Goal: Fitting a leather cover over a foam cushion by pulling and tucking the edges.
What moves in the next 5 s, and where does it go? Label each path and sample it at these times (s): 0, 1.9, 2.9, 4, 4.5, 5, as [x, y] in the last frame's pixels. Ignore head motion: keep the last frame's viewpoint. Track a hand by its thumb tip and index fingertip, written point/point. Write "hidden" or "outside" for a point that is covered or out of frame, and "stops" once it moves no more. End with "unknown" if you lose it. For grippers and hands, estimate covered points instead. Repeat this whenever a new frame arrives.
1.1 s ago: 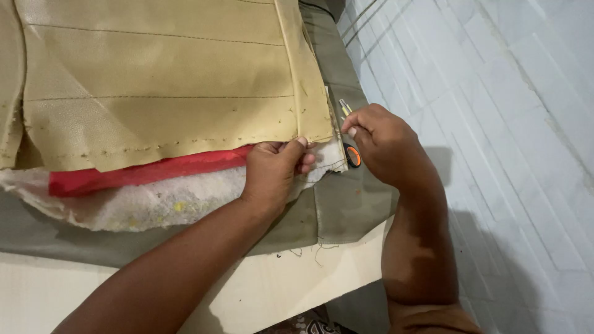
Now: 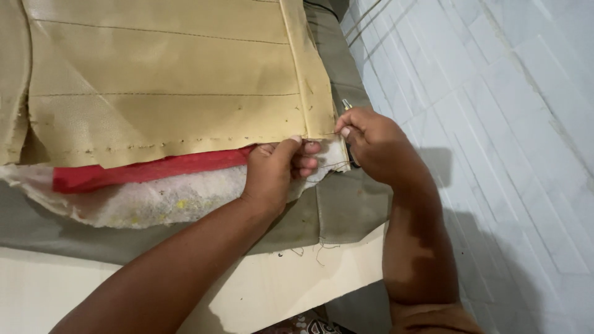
sewing needle with thread: [331, 134] hidden [298, 136] [297, 140] [289, 141] [285, 141]
left hand: [301, 140]/[308, 143] [300, 136]/[308, 147] [264, 137]/[281, 149] [277, 144]/[279, 154] [271, 142]/[275, 151] [269, 142]/[278, 153]
right hand: [345, 128]/[338, 129] [248, 250]/[236, 248] [302, 147]/[297, 133] [319, 143]/[310, 145] [308, 140]/[297, 139] [304, 140]/[294, 138]

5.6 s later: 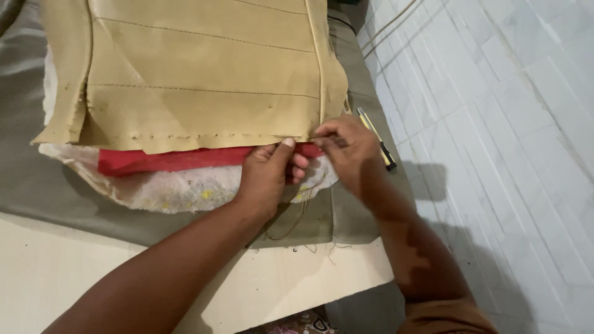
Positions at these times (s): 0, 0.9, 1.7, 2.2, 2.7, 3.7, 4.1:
sewing needle with thread: [291, 137] [299, 148] [298, 271] [319, 137] [308, 137] [275, 132] hidden
left hand: [293, 141]/[298, 152] [294, 143]/[297, 155] [291, 145]/[303, 155] [293, 143]/[297, 151] [293, 143]/[296, 152] [285, 140]/[291, 152] [320, 137]/[325, 149]
right hand: [319, 139]/[316, 135] [291, 159]/[303, 153] [296, 289]/[293, 276] [337, 135]/[323, 137] [333, 139]/[319, 140] [298, 138]/[297, 130] [238, 196]/[232, 189]

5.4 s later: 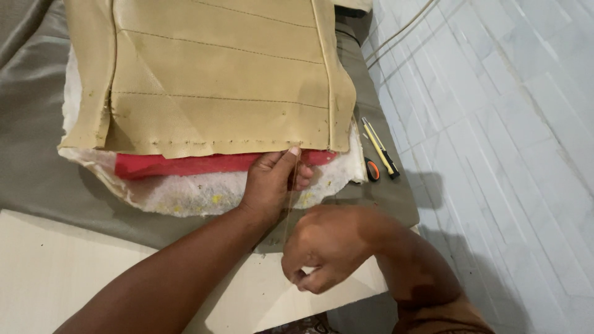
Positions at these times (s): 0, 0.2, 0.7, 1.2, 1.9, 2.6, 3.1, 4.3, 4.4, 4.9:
tan leather seat cover: [218, 63] [218, 63] [214, 62] [218, 62] [217, 63] [215, 63] [216, 63] [222, 52] [217, 54] [218, 50]
sewing needle with thread: [301, 275] [314, 275] [299, 148] [293, 174] [310, 144] [301, 144] [276, 142] [296, 154] [288, 153] [293, 149]
left hand: [297, 148]/[301, 160] [297, 149]/[302, 162] [295, 153]/[300, 161] [291, 162]/[298, 159] [296, 151]/[300, 160] [280, 148]/[287, 160] [284, 147]/[292, 162] [254, 144]/[271, 152] [259, 146]/[274, 156] [265, 148]/[273, 160]
right hand: [301, 280]/[309, 281] [321, 276]/[314, 265] [303, 152]/[294, 145] [304, 175]/[300, 172] [331, 148]/[318, 149] [313, 145]/[310, 144] [284, 145]/[281, 132] [289, 154]/[299, 141] [280, 158]/[291, 146] [282, 233]/[281, 228]

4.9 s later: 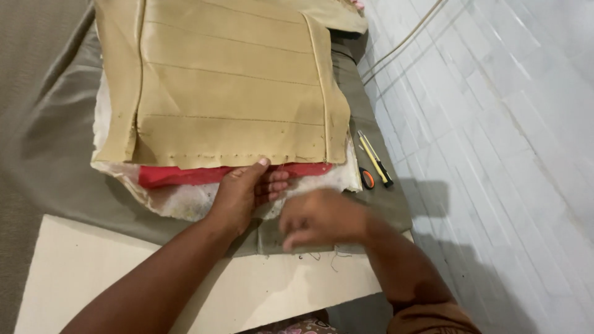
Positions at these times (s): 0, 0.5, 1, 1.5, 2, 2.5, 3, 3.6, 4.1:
sewing needle with thread: [293, 160] [298, 157] [302, 154] [291, 158] [279, 156] [261, 153] [267, 160] [274, 167] hidden
left hand: [270, 159]/[276, 170] [270, 161]/[277, 172] [276, 163]/[278, 172] [275, 163]/[278, 172] [270, 159]/[277, 170] [273, 168]/[278, 173] [271, 173]/[271, 171] [257, 158]/[277, 172] [259, 157]/[275, 167]
right hand: [284, 234]/[283, 230] [279, 196]/[281, 202] [316, 163]/[304, 155] [307, 160]/[299, 161] [293, 155]/[288, 152] [271, 160]/[270, 149] [247, 193]/[244, 198] [265, 169]/[277, 161] [266, 243]/[273, 243]

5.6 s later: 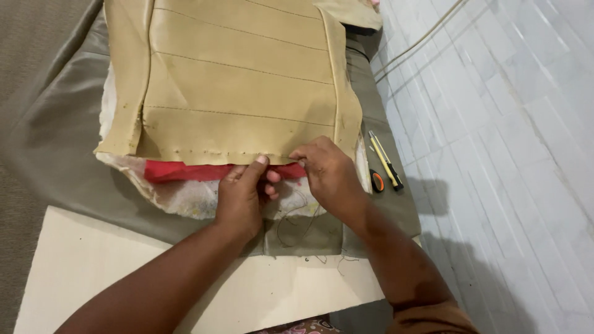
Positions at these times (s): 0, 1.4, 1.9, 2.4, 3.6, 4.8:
sewing needle with thread: [281, 157] [264, 168] [271, 162] [277, 157] [240, 150] hidden
left hand: [265, 158]/[268, 169] [260, 155]/[278, 161] [253, 158]/[277, 161] [267, 160]/[269, 166] [254, 160]/[251, 171] [224, 148]/[250, 160]
right hand: [301, 157]/[292, 157] [258, 171]/[272, 163] [268, 280]/[275, 278] [302, 162]/[284, 157] [255, 152]/[252, 145] [248, 194]/[260, 198]

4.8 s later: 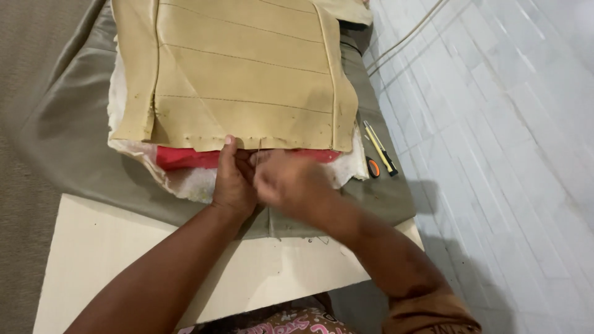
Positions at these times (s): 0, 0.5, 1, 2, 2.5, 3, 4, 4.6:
sewing needle with thread: hidden hidden [271, 140] [261, 140] [245, 139] hidden hidden [261, 135]
left hand: [230, 138]/[254, 151] [256, 147]/[257, 155] [255, 147]/[259, 154] [245, 143]/[251, 152] [247, 145]/[252, 154] [243, 144]/[258, 154] [245, 140]/[253, 148] [242, 145]/[242, 153]
right hand: [255, 180]/[266, 183] [301, 171]/[276, 166] [294, 141]/[283, 141] [280, 138]/[272, 139] [258, 134]/[259, 127] [222, 250]/[226, 251] [274, 249]/[273, 246] [279, 139]/[270, 136]

